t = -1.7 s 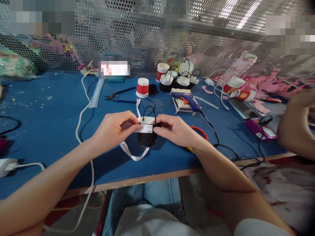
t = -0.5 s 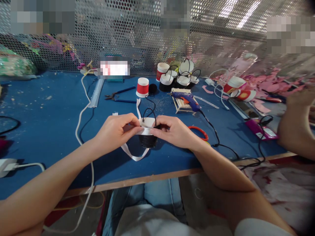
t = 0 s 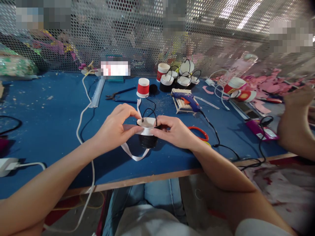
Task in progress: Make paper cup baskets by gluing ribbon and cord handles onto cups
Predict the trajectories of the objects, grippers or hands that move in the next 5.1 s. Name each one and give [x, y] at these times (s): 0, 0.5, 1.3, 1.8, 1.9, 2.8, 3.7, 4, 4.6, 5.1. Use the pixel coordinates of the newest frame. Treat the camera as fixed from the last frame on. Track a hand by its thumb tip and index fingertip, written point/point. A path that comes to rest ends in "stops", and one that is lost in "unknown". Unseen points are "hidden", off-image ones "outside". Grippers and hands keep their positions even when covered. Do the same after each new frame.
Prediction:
black-wrapped paper cup with cord handle: [148, 134] [146, 136] [146, 137] [145, 139] [145, 139] [145, 140] [145, 139] [145, 141] [143, 143] [150, 126]
short white ribbon strip: [146, 132] [146, 135] [146, 136] [144, 135] [145, 135] [145, 137] [147, 135] [146, 133] [143, 134] [141, 126]
left hand: [142, 127]/[140, 121] [148, 136]/[143, 137] [148, 135]/[143, 138] [144, 129]/[143, 135] [144, 131]/[143, 132] [147, 138]/[142, 139] [146, 135]/[140, 135] [147, 137]/[146, 131] [146, 140]/[148, 129] [145, 129]/[138, 129]
right hand: [151, 131]/[155, 133] [149, 135]/[153, 137] [150, 136]/[153, 139] [146, 135]/[154, 137] [148, 133]/[155, 136] [149, 134]/[147, 134] [157, 125]/[150, 127] [149, 131]/[153, 137] [147, 136]/[151, 139] [149, 131]/[155, 133]

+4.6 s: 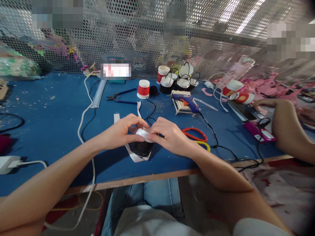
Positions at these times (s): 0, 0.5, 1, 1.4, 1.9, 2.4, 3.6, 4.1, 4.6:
black-wrapped paper cup with cord handle: [143, 142] [151, 126] [148, 133] [151, 123] [143, 121] [140, 121] [135, 116] stops
short white ribbon strip: [143, 134] [142, 125] [145, 131] [139, 127] [148, 137] [146, 139] [134, 133] [133, 133] [132, 134]
blue hot glue gun: [188, 102] [188, 102] [188, 102] [188, 102] [188, 102] [188, 102] [183, 105] [181, 118] [182, 115]
left hand: [146, 139]/[148, 129] [146, 129]/[139, 128] [145, 130]/[137, 132] [146, 131]/[138, 129] [149, 134]/[145, 112] [146, 132]/[141, 113] [140, 125]/[136, 109] [140, 124]/[136, 109] [141, 127]/[138, 110]
right hand: [147, 136]/[151, 139] [149, 130]/[155, 133] [149, 133]/[153, 136] [153, 124]/[156, 127] [153, 124]/[155, 128] [206, 81]/[197, 88] [174, 115]/[174, 116] [173, 124]/[172, 124] [173, 123]/[177, 122]

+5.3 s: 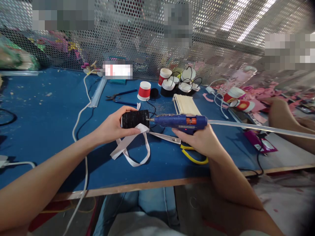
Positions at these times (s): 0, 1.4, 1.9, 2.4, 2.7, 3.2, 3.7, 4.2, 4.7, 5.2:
blue hot glue gun: [183, 122] [185, 124] [187, 120] [184, 124] [186, 124] [184, 122] [185, 126] [186, 123] [185, 118] [179, 111]
right hand: [172, 130]/[174, 126] [174, 132]/[174, 127] [174, 129]/[181, 131] [174, 131]/[173, 129] [175, 130]/[175, 128] [173, 131]/[174, 124] [175, 133]/[176, 129] [174, 130]/[176, 127] [174, 127]/[180, 129] [174, 121]/[177, 120]

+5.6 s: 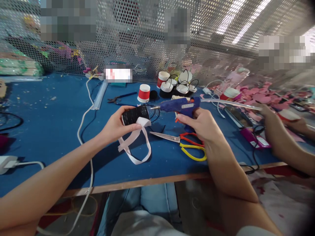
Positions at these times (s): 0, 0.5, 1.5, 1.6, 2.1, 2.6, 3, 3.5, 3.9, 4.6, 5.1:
black-wrapped paper cup with cord handle: [136, 117] [137, 118] [146, 121] [151, 120] [154, 122] [150, 130] [147, 136] [145, 143] [145, 149] [145, 149] [145, 143]
short white ribbon strip: [135, 133] [137, 133] [144, 132] [145, 133] [149, 126] [146, 133] [146, 138] [146, 144] [144, 151] [145, 143] [146, 140]
blue hot glue gun: [182, 106] [187, 100] [187, 106] stops
left hand: [141, 126]/[136, 109] [141, 127]/[137, 110] [149, 137]/[140, 109] [150, 144]/[144, 112] [141, 128]/[144, 128] [139, 128]/[139, 131] [141, 131]/[136, 133] [141, 136]/[133, 137] [140, 145]/[146, 130] [141, 139]/[148, 131] [144, 138]/[145, 127]
right hand: [177, 116]/[179, 117] [184, 103]/[190, 108] [156, 125]/[159, 128] [158, 123]/[160, 128] [157, 127]/[158, 129] [156, 136]/[156, 137] [156, 142]/[154, 142] [155, 148]/[154, 149] [154, 154]/[153, 156] [157, 146]/[152, 143] [150, 140]/[154, 144]

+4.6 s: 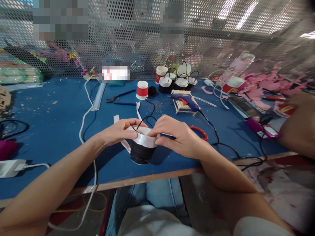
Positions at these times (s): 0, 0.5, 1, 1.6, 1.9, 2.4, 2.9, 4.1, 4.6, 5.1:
black-wrapped paper cup with cord handle: [143, 146] [144, 140] [147, 134] [145, 136] [144, 138] [146, 137] [149, 139] [148, 127] [143, 124] [145, 126]
short white ribbon strip: [144, 140] [145, 137] [144, 131] [144, 134] [144, 135] [146, 133] [150, 134] [150, 118] [149, 120] [152, 120]
left hand: [139, 136]/[147, 128] [143, 135]/[144, 124] [144, 131]/[138, 126] [145, 132]/[137, 130] [145, 133]/[145, 117] [146, 133]/[143, 120] [145, 133]/[147, 119] [143, 126]/[141, 111] [148, 135]/[142, 116] [146, 136]/[147, 117]
right hand: [154, 142]/[150, 139] [148, 136]/[153, 141] [148, 133]/[152, 137] [148, 136]/[151, 139] [148, 137]/[150, 139] [147, 136]/[150, 136] [161, 123]/[150, 130] [157, 123]/[156, 124] [153, 126]/[151, 125] [151, 126]/[155, 131]

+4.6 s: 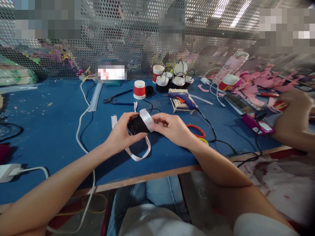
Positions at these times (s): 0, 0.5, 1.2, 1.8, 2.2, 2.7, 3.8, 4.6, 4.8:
black-wrapped paper cup with cord handle: [141, 124] [143, 126] [140, 125] [141, 125] [140, 125] [140, 129] [137, 131] [143, 122] [143, 120]
short white ribbon strip: [147, 119] [149, 120] [146, 119] [147, 120] [146, 122] [145, 126] [143, 125] [142, 119] [143, 120]
left hand: [146, 134]/[140, 116] [144, 135]/[144, 117] [147, 135]/[139, 118] [147, 134]/[139, 116] [146, 135]/[138, 119] [148, 131]/[142, 123] [138, 118]/[141, 126] [146, 166]/[154, 137] [135, 122]/[139, 118]
right hand: [151, 125]/[149, 124] [148, 126]/[153, 130] [145, 128]/[148, 132] [145, 125]/[151, 134] [154, 115]/[154, 133] [151, 117]/[149, 135] [147, 128]/[150, 136] [149, 127]/[146, 128] [147, 125]/[147, 129]

